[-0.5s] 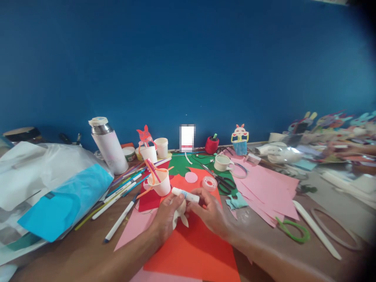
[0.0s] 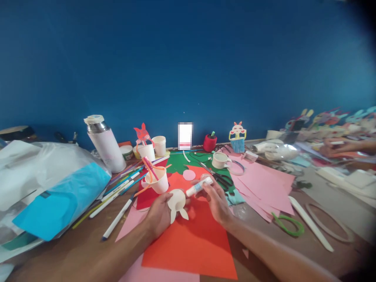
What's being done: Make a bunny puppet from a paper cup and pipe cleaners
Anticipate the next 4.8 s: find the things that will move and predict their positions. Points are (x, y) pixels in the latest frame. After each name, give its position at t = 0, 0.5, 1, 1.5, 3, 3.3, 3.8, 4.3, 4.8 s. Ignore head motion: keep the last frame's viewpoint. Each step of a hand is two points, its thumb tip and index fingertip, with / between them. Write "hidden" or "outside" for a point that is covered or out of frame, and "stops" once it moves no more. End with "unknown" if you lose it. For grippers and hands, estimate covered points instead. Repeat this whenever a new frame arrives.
white glue stick: (199, 186) (194, 193) (189, 200) (187, 203) (189, 199) (186, 202) (189, 198) (188, 195) (187, 200)
left hand: (175, 194)/(183, 191) (177, 191)/(187, 191) (179, 192)/(189, 193) (180, 192)/(189, 195) (179, 192)/(187, 192) (178, 191)/(188, 193) (178, 191)/(186, 192) (179, 191)/(188, 194) (178, 192)/(187, 190)
right hand: (204, 182)/(199, 182) (193, 197)/(190, 188) (191, 205)/(185, 195) (189, 206)/(182, 195) (189, 205)/(184, 195) (186, 208)/(181, 199) (189, 203)/(184, 194) (188, 200)/(183, 192) (187, 206)/(184, 199)

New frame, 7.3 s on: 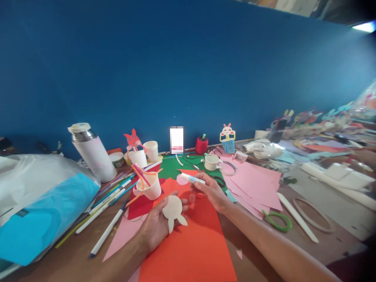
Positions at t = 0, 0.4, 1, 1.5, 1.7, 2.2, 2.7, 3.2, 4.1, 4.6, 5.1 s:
white glue stick: (193, 179) (186, 188) (176, 201) (176, 201) (175, 202) (176, 201) (175, 201) (173, 201) (180, 211) stops
paper bunny face cutout: (173, 208) (170, 213) (169, 213) (171, 213) (169, 213) (170, 213) (170, 213) (169, 213) (170, 225) stops
left hand: (170, 199)/(175, 191) (176, 205)/(176, 191) (175, 202)/(178, 202) (176, 202)/(180, 203) (175, 202)/(179, 206) (175, 201)/(178, 203) (175, 201)/(177, 203) (173, 199)/(176, 202) (178, 203)/(190, 206) (179, 202)/(190, 210) (179, 203)/(186, 212)
right hand: (197, 183)/(196, 180) (190, 192)/(189, 189) (185, 204)/(186, 207) (183, 211)/(190, 208) (185, 204)/(187, 217) (184, 208)/(188, 214) (183, 209)/(190, 212) (187, 204)/(190, 196) (189, 191)/(183, 190) (187, 193)/(181, 190) (185, 197)/(179, 193)

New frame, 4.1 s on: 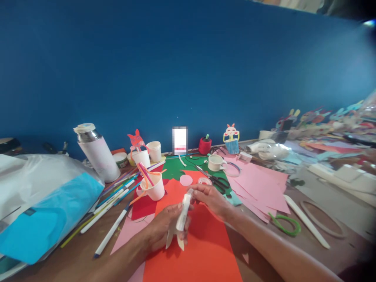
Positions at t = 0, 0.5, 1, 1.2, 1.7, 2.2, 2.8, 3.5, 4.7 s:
white glue stick: (184, 211) (184, 212) (183, 213) (182, 209) (198, 172) (199, 175) stops
paper bunny face cutout: (174, 226) (172, 225) (172, 226) (172, 223) (174, 215) (173, 214) (174, 215) (189, 183) (182, 194)
left hand: (182, 204)/(194, 207) (183, 203)/(194, 211) (183, 204)/(190, 213) (180, 200)/(192, 205) (172, 194)/(187, 199) (173, 196)/(184, 196) (175, 199)/(183, 203) (166, 199)/(170, 198) (158, 186)/(146, 174)
right hand: (193, 191)/(187, 190) (192, 194)/(185, 191) (189, 198)/(183, 194) (190, 193)/(184, 191) (207, 170)/(205, 166) (193, 197)/(185, 192) (185, 212)/(182, 216) (194, 186)/(193, 183) (190, 199)/(188, 198)

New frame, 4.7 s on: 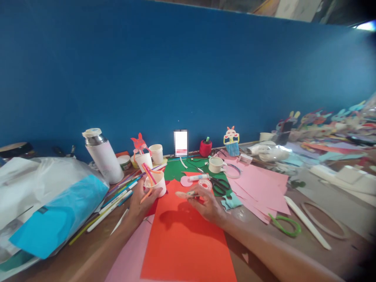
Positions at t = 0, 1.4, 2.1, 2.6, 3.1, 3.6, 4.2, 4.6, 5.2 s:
paper bunny face cutout: (183, 194) (192, 184) (192, 187) (192, 190) (185, 203) (186, 204) (186, 206) (184, 206) (181, 201)
paper cup with orange and pink stems: (156, 185) (190, 228) (189, 230) (191, 236) (188, 254) (189, 255) (186, 260) (182, 261) (182, 255)
left hand: (160, 187)/(148, 175) (188, 226)/(183, 197) (188, 229)/(188, 200) (158, 198)/(183, 192) (181, 217)/(192, 205) (186, 216)/(193, 206) (186, 217)/(193, 208) (188, 213)/(190, 209) (185, 207)/(187, 202)
right hand: (190, 199)/(189, 198) (198, 186)/(202, 190) (198, 188)/(199, 189) (197, 191)/(201, 192) (190, 202)/(193, 202) (192, 203)/(193, 203) (191, 205)/(192, 205) (189, 206)/(191, 206) (182, 209)/(178, 207)

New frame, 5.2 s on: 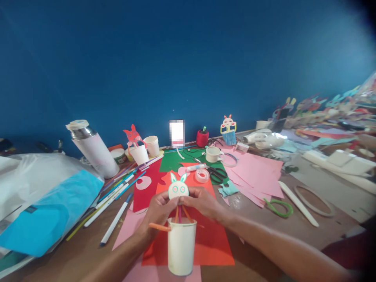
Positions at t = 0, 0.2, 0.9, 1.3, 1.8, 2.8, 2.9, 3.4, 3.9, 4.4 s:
paper cup with orange and pink stems: (181, 246) (183, 246) (184, 246) (184, 247) (184, 244) (186, 252) stops
right hand: (180, 200)/(176, 198) (181, 198)/(177, 197) (182, 198)/(179, 199) (183, 198)/(179, 197) (183, 194)/(180, 197) (179, 199)/(177, 203) (179, 200)/(177, 203) (178, 201)/(177, 205) (177, 205)/(176, 209) (177, 206)/(175, 210)

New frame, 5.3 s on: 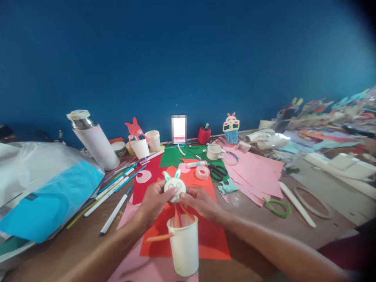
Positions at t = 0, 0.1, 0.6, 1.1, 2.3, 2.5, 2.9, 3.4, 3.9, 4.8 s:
paper bunny face cutout: (175, 190) (172, 186) (167, 180) (164, 178) (160, 176) (162, 180) (165, 181) (158, 173) (154, 170) (164, 181)
paper cup with orange and pink stems: (184, 244) (183, 238) (175, 224) (175, 210) (175, 199) (176, 202) (176, 201) (172, 201) (170, 204) (173, 225)
left hand: (178, 188)/(178, 189) (175, 186)/(176, 183) (171, 185)/(171, 179) (166, 180)/(165, 182) (160, 179)/(160, 177) (161, 184)/(162, 182) (163, 184)/(165, 181) (161, 174)/(162, 172) (158, 171)/(158, 169) (168, 179)/(171, 178)
right hand: (180, 195)/(175, 203) (183, 191)/(178, 204) (180, 223)/(172, 197) (175, 217)/(175, 191) (173, 217)/(171, 193) (173, 218)/(172, 190) (172, 215)/(169, 193) (170, 219)/(171, 198) (174, 221)/(172, 187) (182, 183)/(178, 187)

